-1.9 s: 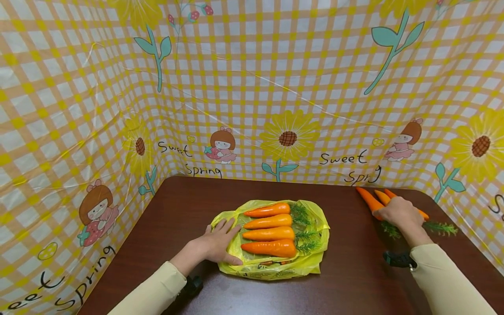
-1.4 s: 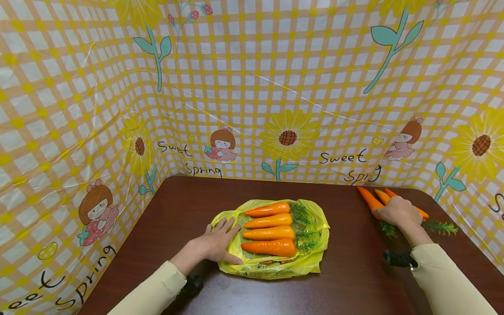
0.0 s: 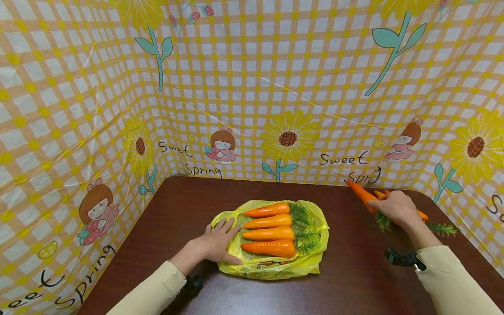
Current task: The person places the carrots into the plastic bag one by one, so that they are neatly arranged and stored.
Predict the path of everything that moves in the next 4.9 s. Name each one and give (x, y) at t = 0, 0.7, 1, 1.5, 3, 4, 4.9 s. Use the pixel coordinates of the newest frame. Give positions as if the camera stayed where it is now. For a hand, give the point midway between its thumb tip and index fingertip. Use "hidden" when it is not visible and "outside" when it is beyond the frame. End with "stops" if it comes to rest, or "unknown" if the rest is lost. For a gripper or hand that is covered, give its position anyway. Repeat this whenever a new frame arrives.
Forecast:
orange carrot with green leaves: (363, 194) (348, 187) (343, 185) (332, 184) (283, 199) (269, 211) (269, 211)
right hand: (386, 207) (371, 200) (365, 195) (356, 188) (310, 198) (295, 207) (294, 206)

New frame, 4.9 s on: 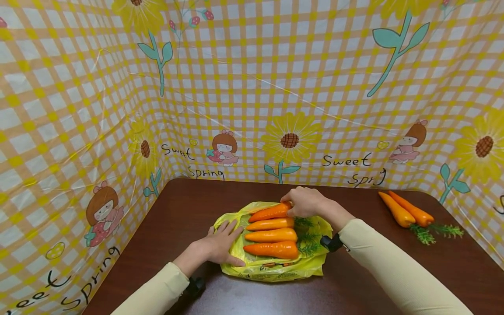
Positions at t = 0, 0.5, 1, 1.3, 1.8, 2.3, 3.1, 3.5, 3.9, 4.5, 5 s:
right hand: (296, 207) (304, 198) (331, 185) (345, 180) (364, 177) (381, 178) (399, 192) (406, 201) (408, 206) (411, 213) (410, 215)

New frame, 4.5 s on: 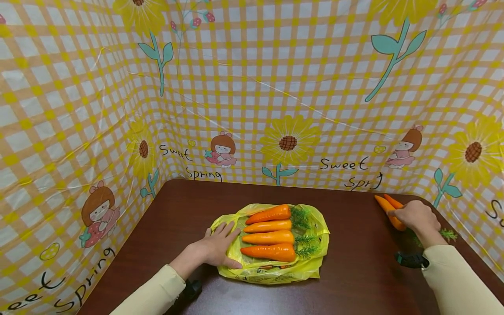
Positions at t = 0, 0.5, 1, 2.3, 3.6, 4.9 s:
yellow-orange carrot with green leaves: (391, 213) (387, 212) hidden (365, 201) (314, 198) (273, 215)

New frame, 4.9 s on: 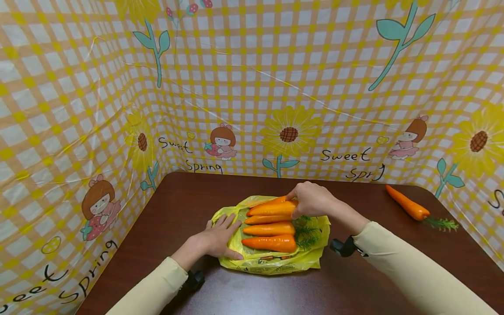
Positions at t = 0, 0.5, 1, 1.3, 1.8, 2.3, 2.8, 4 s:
yellow-orange carrot with green leaves: (274, 208) (270, 216) (269, 218) (269, 218) (269, 218) stops
right hand: (300, 208) (296, 212) (294, 215) (294, 216) (293, 212) (305, 201) (324, 194) (374, 179)

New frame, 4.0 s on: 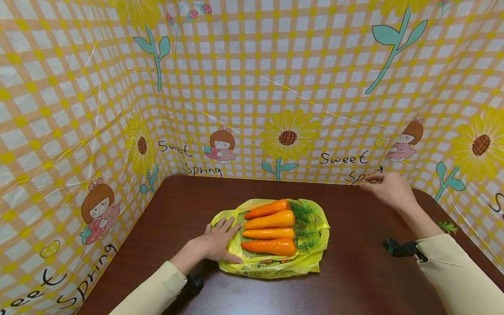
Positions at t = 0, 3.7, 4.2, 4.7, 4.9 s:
orange carrot with green leaves: hidden hidden (386, 189) (369, 182) (359, 180)

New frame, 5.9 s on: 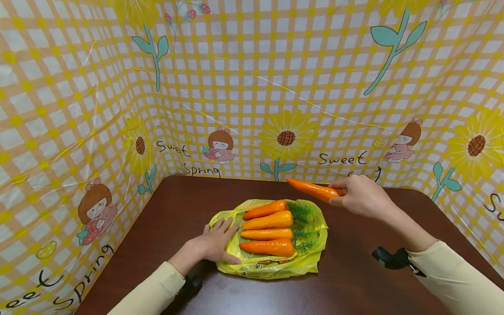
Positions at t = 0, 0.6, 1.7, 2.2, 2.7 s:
orange carrot with green leaves: (315, 190) (290, 204) (268, 228) (266, 232) (266, 233)
right hand: (341, 194) (317, 205) (294, 226) (292, 228) (293, 231)

